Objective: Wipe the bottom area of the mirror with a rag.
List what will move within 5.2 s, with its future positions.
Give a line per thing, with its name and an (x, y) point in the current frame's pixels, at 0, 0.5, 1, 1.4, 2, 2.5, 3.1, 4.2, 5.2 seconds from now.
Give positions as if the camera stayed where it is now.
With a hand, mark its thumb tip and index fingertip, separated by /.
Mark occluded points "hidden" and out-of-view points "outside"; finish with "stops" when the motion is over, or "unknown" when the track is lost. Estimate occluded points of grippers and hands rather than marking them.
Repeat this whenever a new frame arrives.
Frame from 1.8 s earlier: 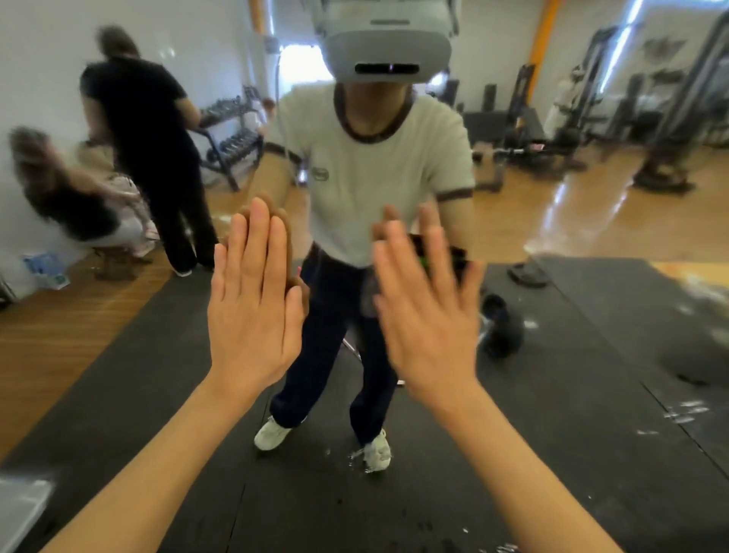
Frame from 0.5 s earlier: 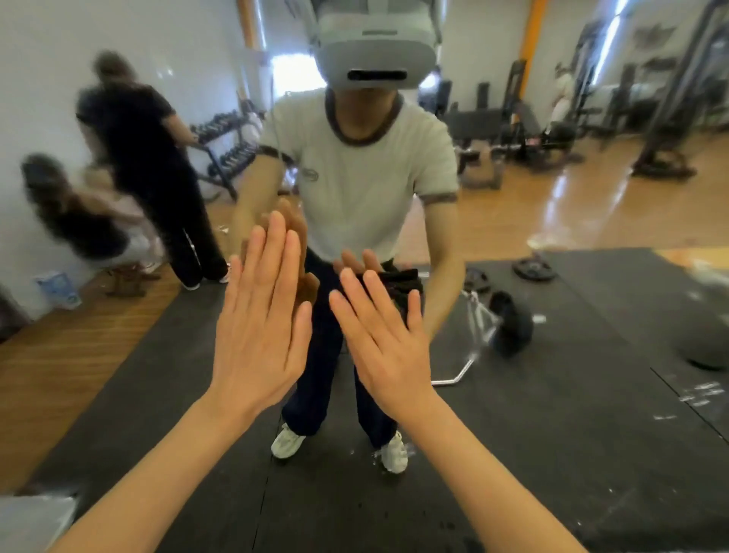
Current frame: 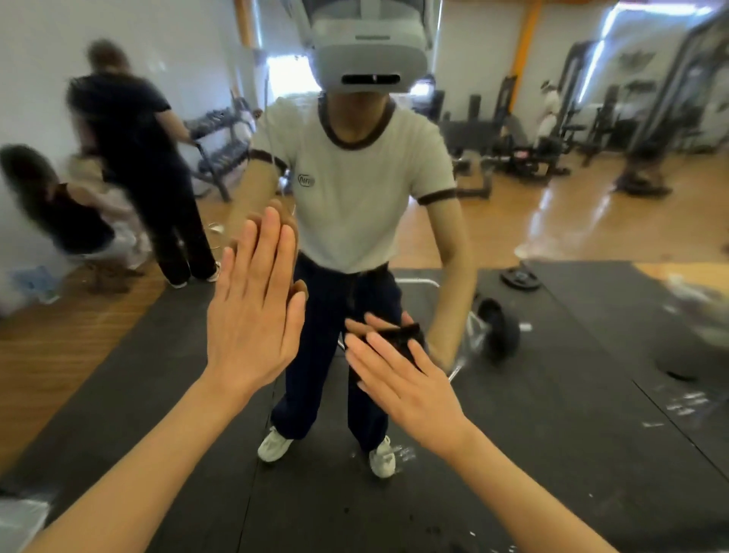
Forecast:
dark folded rag: (394, 344) (391, 354) (364, 338) (403, 231) (451, 261) (412, 298) (296, 311) (192, 268) (189, 254)
left hand: (297, 283)/(280, 219) (295, 282)/(278, 222) (242, 282)/(211, 213) (205, 276)/(164, 210) (204, 276)/(168, 213) (204, 277)/(165, 215) (128, 277)/(79, 209) (87, 273)/(18, 209) outside
right hand: (364, 367)/(353, 336) (363, 372)/(342, 348) (343, 363)/(312, 335) (387, 231)/(396, 188) (450, 262)/(498, 231) (402, 295)/(439, 265) (277, 317)/(288, 272) (174, 268)/(182, 215) (166, 257)/(220, 212)

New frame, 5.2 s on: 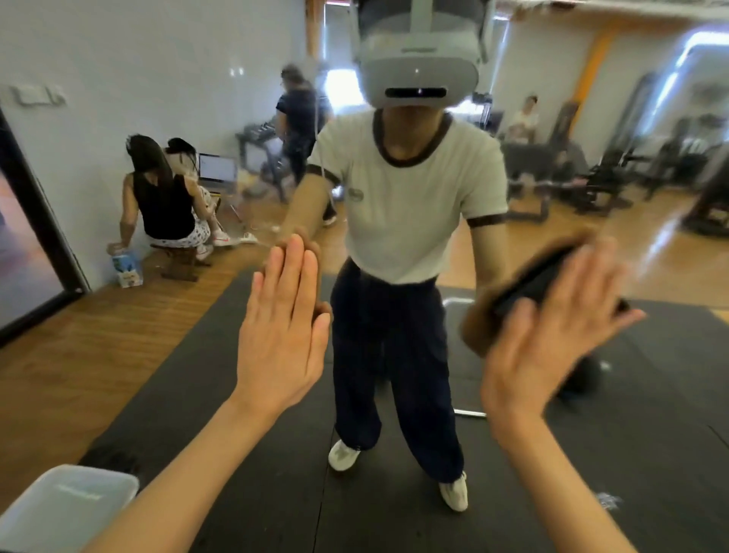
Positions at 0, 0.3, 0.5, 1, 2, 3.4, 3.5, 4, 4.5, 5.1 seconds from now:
dark folded rag: (549, 285) (429, 248) (581, 298) (535, 343) (425, 416) (416, 383) (416, 442) (455, 434) (588, 388) (479, 391)
left hand: (324, 302)/(301, 244) (323, 304)/(301, 245) (322, 305)/(300, 246) (312, 301)/(297, 243) (324, 372)/(318, 338) (362, 422)/(355, 390) (370, 425)/(366, 393) (396, 424)/(392, 390) (419, 412)/(411, 375) (421, 418)/(416, 381)
right hand: (537, 287)/(589, 248) (388, 267)/(397, 209) (588, 301)/(637, 271) (530, 352)/(571, 313) (418, 436)/(384, 419) (385, 401)/(380, 375) (395, 460)/(380, 431) (424, 441)/(424, 419) (574, 387)/(616, 347) (450, 398)/(464, 368)

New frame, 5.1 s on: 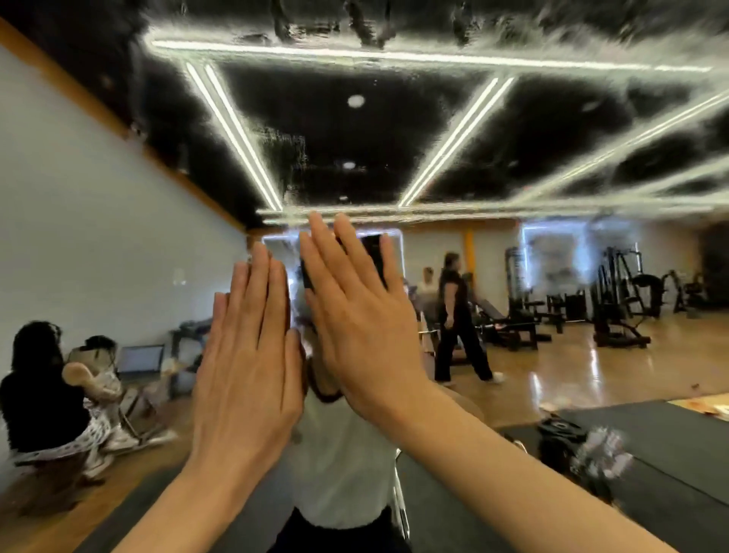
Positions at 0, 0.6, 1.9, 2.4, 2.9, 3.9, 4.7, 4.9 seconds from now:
dark folded rag: (351, 259) (408, 291) (472, 250) (465, 183) (295, 262) (450, 323) (474, 262) (658, 250)
left hand: (289, 321)/(269, 256) (287, 324)/(266, 255) (175, 330)/(143, 258) (176, 329)/(144, 258) (143, 337)/(116, 261) (204, 336)/(173, 260) (421, 345)/(403, 280) (423, 348)/(403, 280)
right hand: (320, 280)/(320, 223) (383, 308)/(379, 249) (451, 243)/(463, 197) (448, 169)/(458, 127) (262, 269)/(247, 214) (427, 309)/(442, 257) (453, 282)/(442, 233) (645, 246)/(640, 201)

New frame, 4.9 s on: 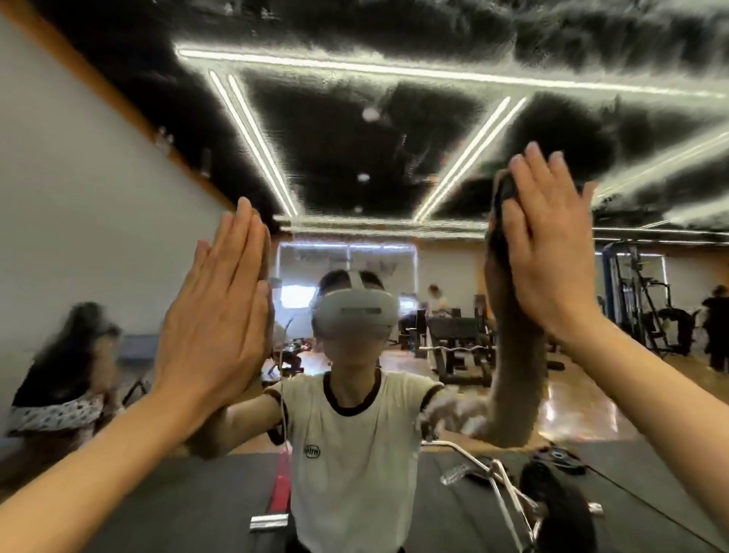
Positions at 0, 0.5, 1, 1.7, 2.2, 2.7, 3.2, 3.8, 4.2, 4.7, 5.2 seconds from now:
dark folded rag: (531, 208) (421, 168) (425, 145) (431, 114) (262, 194) hidden hidden (573, 138) (482, 183) (445, 228) (558, 252)
left hand: (264, 278)/(254, 212) (261, 279)/(259, 213) (299, 239)/(280, 171) (302, 245)/(291, 179) (215, 240)/(186, 176) (243, 232)/(204, 167) (250, 234)/(225, 173) (286, 227)/(264, 160) (359, 231)/(347, 163) (399, 244)/(389, 182) (504, 255)/(495, 192)
right hand: (512, 200)/(518, 159) (397, 178)/(394, 130) (318, 157)/(318, 99) (421, 97)/(416, 61) (238, 216)/(214, 171) (203, 141)/(184, 94) (242, 94)/(248, 62) (565, 127)/(570, 110) (464, 183)/(456, 145) (420, 241)/(415, 195) (550, 248)/(554, 203)

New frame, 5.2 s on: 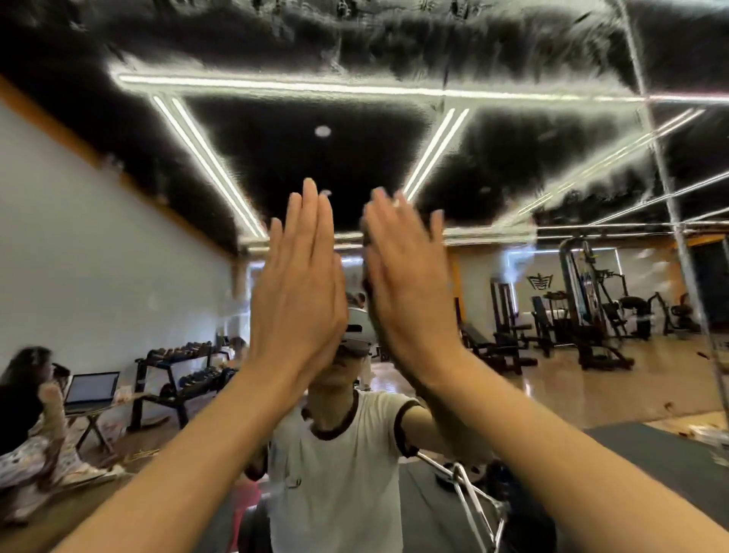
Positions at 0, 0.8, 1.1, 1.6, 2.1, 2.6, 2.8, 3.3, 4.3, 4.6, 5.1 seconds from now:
dark folded rag: (393, 245) (524, 205) (428, 179) (491, 163) (552, 148) (625, 193) (516, 223) (536, 186) (667, 240) (690, 315) (677, 348)
left hand: (326, 251)/(311, 190) (346, 254)/(326, 194) (388, 241)/(365, 181) (387, 243)/(364, 182) (389, 242)/(366, 182) (413, 239)/(393, 178) (500, 241)/(484, 184) (517, 251)/(510, 195) (531, 253)/(521, 195) (519, 317)/(508, 256) (524, 314)/(507, 255)
right hand: (385, 242)/(382, 198) (510, 205)/(504, 166) (415, 186)/(409, 153) (437, 143)/(424, 114) (550, 136)/(537, 137) (627, 177)/(627, 147) (501, 239)/(490, 201) (536, 193)/(519, 165) (664, 241)/(654, 206) (676, 320)/(663, 278) (665, 361)/(639, 321)

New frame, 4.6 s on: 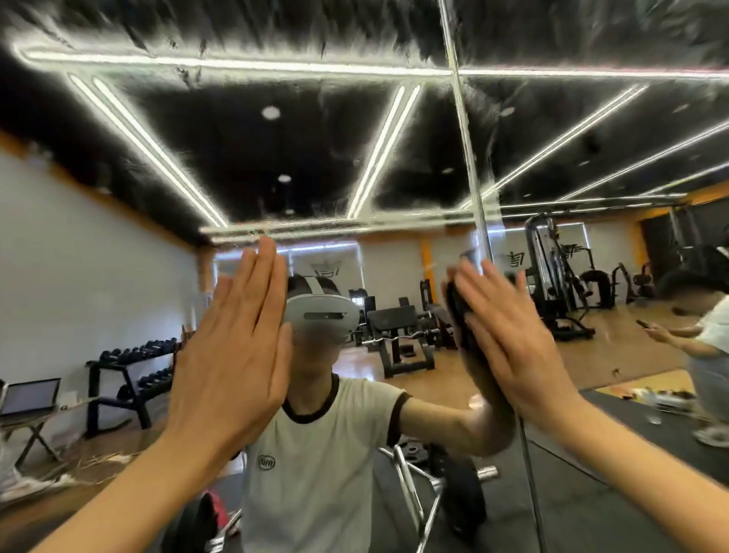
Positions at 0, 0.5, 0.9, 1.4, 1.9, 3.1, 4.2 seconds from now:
dark folded rag: (478, 303) (454, 341) (418, 356) (398, 339) (351, 326) (246, 377) (146, 345)
left hand: (285, 318)/(272, 249) (287, 314)/(272, 248) (287, 314)/(274, 249) (184, 333)/(175, 261) (148, 335)/(138, 265) (70, 344)/(51, 263) outside
right hand: (467, 310)/(456, 265) (443, 356)/(422, 314) (403, 393)/(378, 355) (378, 361)/(357, 323) (333, 336)/(315, 295) (224, 415)/(198, 383) (139, 354)/(92, 320)

